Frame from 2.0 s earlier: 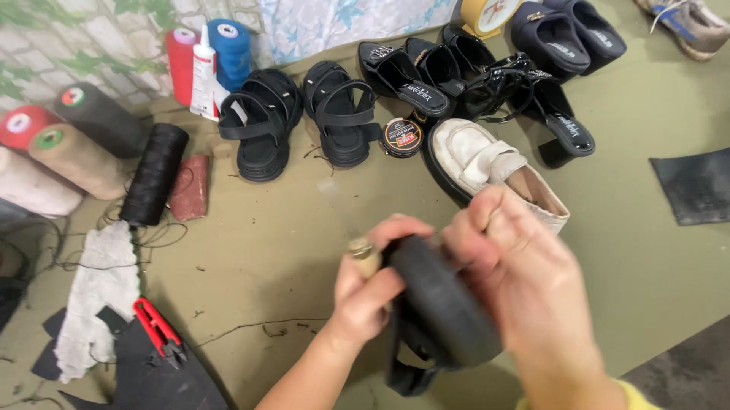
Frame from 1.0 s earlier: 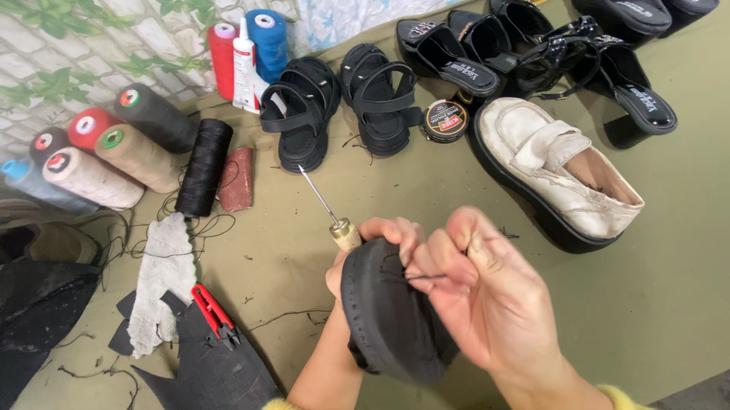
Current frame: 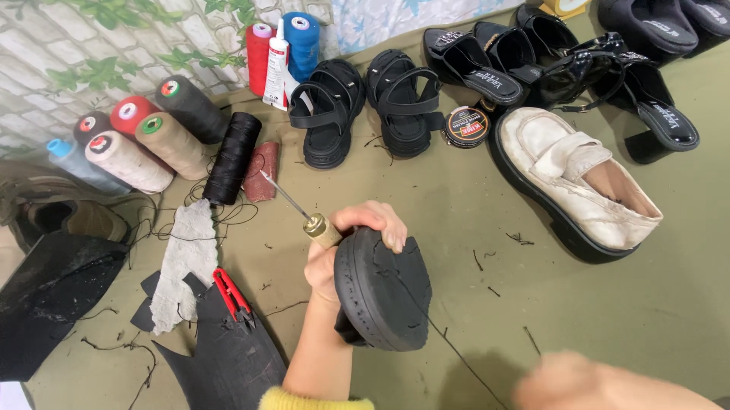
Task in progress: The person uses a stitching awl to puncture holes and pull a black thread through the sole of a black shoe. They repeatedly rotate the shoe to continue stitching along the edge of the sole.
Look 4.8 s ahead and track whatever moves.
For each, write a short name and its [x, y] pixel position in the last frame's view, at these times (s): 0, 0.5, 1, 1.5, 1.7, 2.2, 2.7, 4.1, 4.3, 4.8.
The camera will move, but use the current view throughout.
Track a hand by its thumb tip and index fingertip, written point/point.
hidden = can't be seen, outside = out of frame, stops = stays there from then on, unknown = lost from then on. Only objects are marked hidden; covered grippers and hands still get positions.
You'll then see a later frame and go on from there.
black strap sandal: [382, 289] [387, 258] [380, 234] [387, 227] [389, 227] [391, 227] [391, 233] [369, 256] [367, 256] [387, 246]
wooden-handled stitching awl: [317, 228] [338, 203] [279, 242] [276, 186] [286, 173] [300, 155] [309, 150] [293, 144] [290, 143] [314, 138]
black stitching thread: [451, 345] hidden hidden hidden hidden [331, 175] [336, 168] [326, 179] [328, 181] [350, 185]
left hand: [346, 250]/[382, 229] [372, 213]/[397, 200] [313, 241]/[315, 218] [298, 176]/[297, 194] [309, 160]/[307, 167] [326, 138]/[326, 148] [336, 138]/[336, 146] [325, 134]/[323, 145] [323, 133]/[321, 145] [352, 133]/[351, 147]
right hand: outside [352, 301]/[403, 170] [335, 246]/[378, 171] [341, 236]/[399, 176] [343, 233]/[402, 173] [346, 235]/[403, 174] [373, 242]/[422, 181] [433, 295]/[425, 300] [432, 304]/[423, 309] [393, 352]/[378, 356]

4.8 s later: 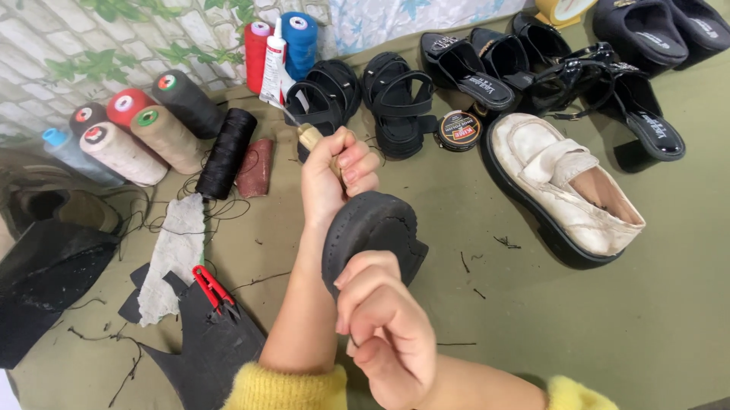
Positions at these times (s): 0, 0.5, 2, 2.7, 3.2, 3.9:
black strap sandal: [372, 241] [365, 244] [422, 264] [405, 267] stops
wooden-handled stitching awl: [309, 136] [311, 136] [213, 147] [377, 237] [354, 213] [420, 244]
black stitching thread: [341, 182] [340, 183] [404, 168] [578, 257] stops
left hand: [346, 132]/[345, 146] [346, 132]/[344, 145] [255, 136]/[266, 144] [372, 250]/[376, 220] [371, 226]/[361, 220] [427, 250]/[423, 221]
right hand: [370, 343]/[358, 349] [344, 343]/[342, 341] [483, 228]/[489, 207] [482, 236]/[484, 205] [689, 260]/[691, 228] [465, 237]/[466, 236]

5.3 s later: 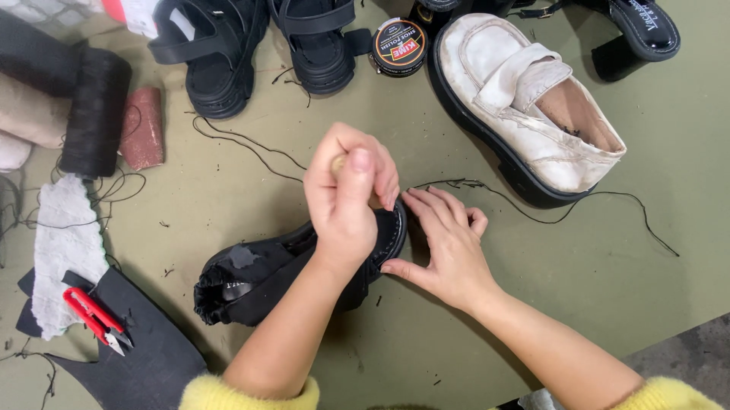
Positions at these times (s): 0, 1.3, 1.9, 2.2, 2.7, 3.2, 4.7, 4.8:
black strap sandal: [299, 268] [299, 268] [299, 268] [299, 268] [285, 267] [302, 344] [315, 350] [311, 352]
wooden-handled stitching awl: [341, 169] [404, 184] [417, 183] [431, 184] [341, 178] [176, 335] [171, 397] [172, 395]
black stitching thread: [490, 191] [490, 191] [490, 191] [490, 191] [490, 191] [448, 294] [346, 322] [344, 324]
left hand: [361, 144]/[377, 168] [439, 183]/[411, 204] [441, 182]/[449, 204] [453, 183]/[455, 209] [357, 164]/[363, 214] outside outside/[174, 357] outside/[177, 357]
right hand: [378, 270]/[405, 199] [411, 187]/[376, 123] [414, 142]/[386, 109] [442, 141]/[411, 116] [480, 200]/[464, 217] outside/[311, 207] outside/[218, 334] outside/[222, 327]

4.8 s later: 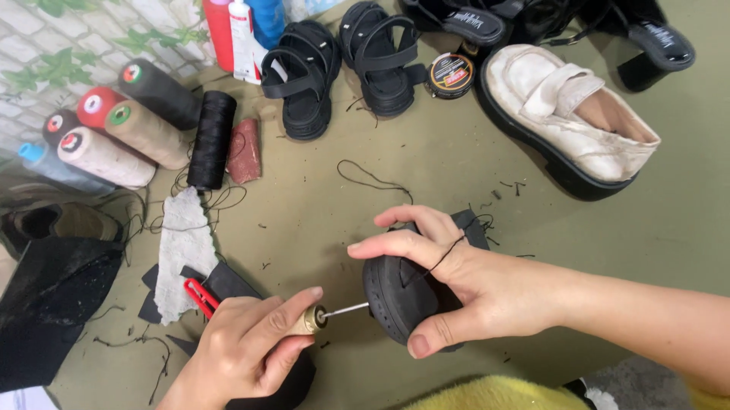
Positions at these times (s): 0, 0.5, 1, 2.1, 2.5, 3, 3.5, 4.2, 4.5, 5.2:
black strap sandal: [413, 288] [418, 293] [418, 295] [426, 295] [423, 296] [410, 295] [419, 297] [419, 296] [415, 298] [411, 293]
wooden-handled stitching awl: [310, 320] [317, 325] [331, 330] [346, 320] [343, 318] [325, 308] [334, 312] [339, 311] stops
black stitching thread: [446, 254] [451, 260] [453, 266] [465, 262] [462, 261] [451, 260] [459, 266] [463, 261] [457, 261] [453, 258]
left hand: [305, 336]/[313, 292] [309, 342]/[325, 297] [322, 351]/[346, 308] [336, 338]/[358, 298] [333, 335]/[354, 292] [312, 320]/[341, 291] [322, 326]/[348, 287] [329, 326]/[353, 289] [328, 325]/[353, 291] [330, 320]/[355, 286]
right hand: [411, 356]/[356, 259] [419, 361]/[360, 270] [423, 371]/[362, 282] [437, 365]/[376, 273] [432, 364]/[377, 273] [413, 363]/[371, 271] [414, 378]/[380, 275] [414, 382]/[377, 279] [410, 386]/[365, 267] [404, 383]/[362, 239]

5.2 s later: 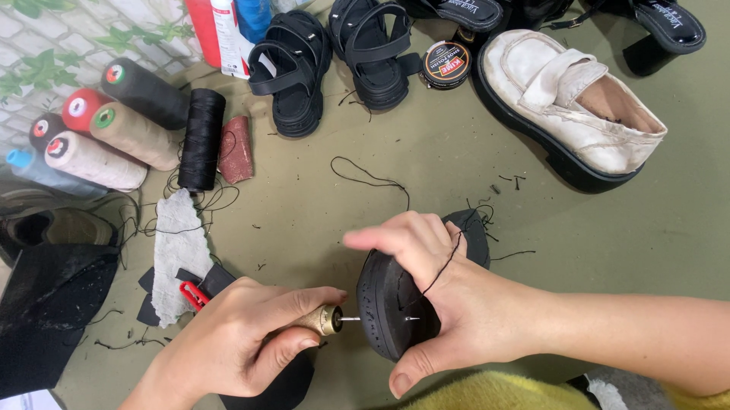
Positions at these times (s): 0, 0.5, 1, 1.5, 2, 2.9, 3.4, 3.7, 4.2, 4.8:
black strap sandal: [404, 298] [399, 294] [391, 236] [403, 235] [392, 222] [400, 212] [406, 222] [407, 225] [406, 226] [405, 237]
wooden-handled stitching awl: [326, 320] [332, 316] [291, 234] [309, 229] [302, 214] [313, 202] [320, 214] [324, 217] [326, 220] [332, 235]
black stitching thread: [444, 265] [441, 262] [436, 143] [365, 179] [389, 172] [397, 122] [389, 169] [395, 174] [401, 173] [403, 196]
left hand: [313, 336]/[342, 297] [320, 331]/[348, 292] [283, 241]/[292, 247] [299, 231]/[318, 235] [293, 216]/[310, 224] [305, 205]/[312, 221] [313, 221]/[317, 230] [315, 223]/[316, 238] [318, 226]/[320, 238] [325, 242]/[329, 250]
right hand: [392, 398]/[349, 247] [389, 388]/[370, 245] [443, 159]/[426, 126] [371, 192]/[359, 173] [398, 174]/[407, 178] [446, 62]/[426, 63] [396, 167]/[390, 163] [402, 174]/[402, 140] [413, 173]/[404, 116] [413, 192]/[398, 136]

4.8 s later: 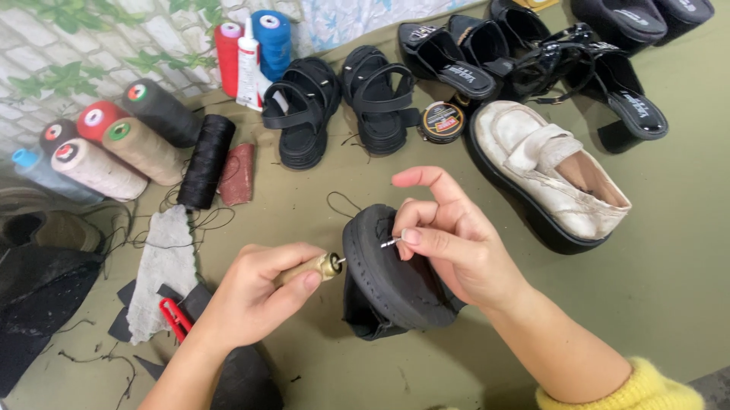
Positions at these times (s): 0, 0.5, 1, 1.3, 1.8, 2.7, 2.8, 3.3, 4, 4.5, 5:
black strap sandal: [394, 276] [442, 312] [454, 326] [448, 325] [433, 309] [410, 242] [408, 227] [384, 210] [370, 213] [356, 234] [349, 230]
wooden-handled stitching awl: [326, 266] [372, 323] [387, 335] [381, 333] [365, 310] [362, 234] [359, 223] [332, 234] [324, 248] [322, 252] [316, 254]
black stitching thread: [396, 238] [451, 284] [466, 296] [457, 291] [438, 269] [409, 176] [403, 164] [293, 230] stops
left hand: [319, 273]/[321, 281] [365, 336]/[373, 322] [383, 350]/[387, 338] [377, 345]/[382, 338] [355, 322]/[370, 324] [352, 240]/[377, 248] [350, 222]/[377, 236] [311, 229]/[360, 241] [307, 252]/[342, 255] [325, 280]/[323, 258] [319, 283]/[324, 271]
right hand: [406, 236]/[397, 184] [484, 278]/[463, 223] [491, 296]/[472, 238] [477, 295]/[462, 236] [472, 282]/[448, 273] [399, 238]/[421, 175] [393, 209]/[415, 162] [378, 190]/[384, 157] [363, 193]/[363, 161] [348, 215]/[341, 182] [341, 213]/[329, 179]

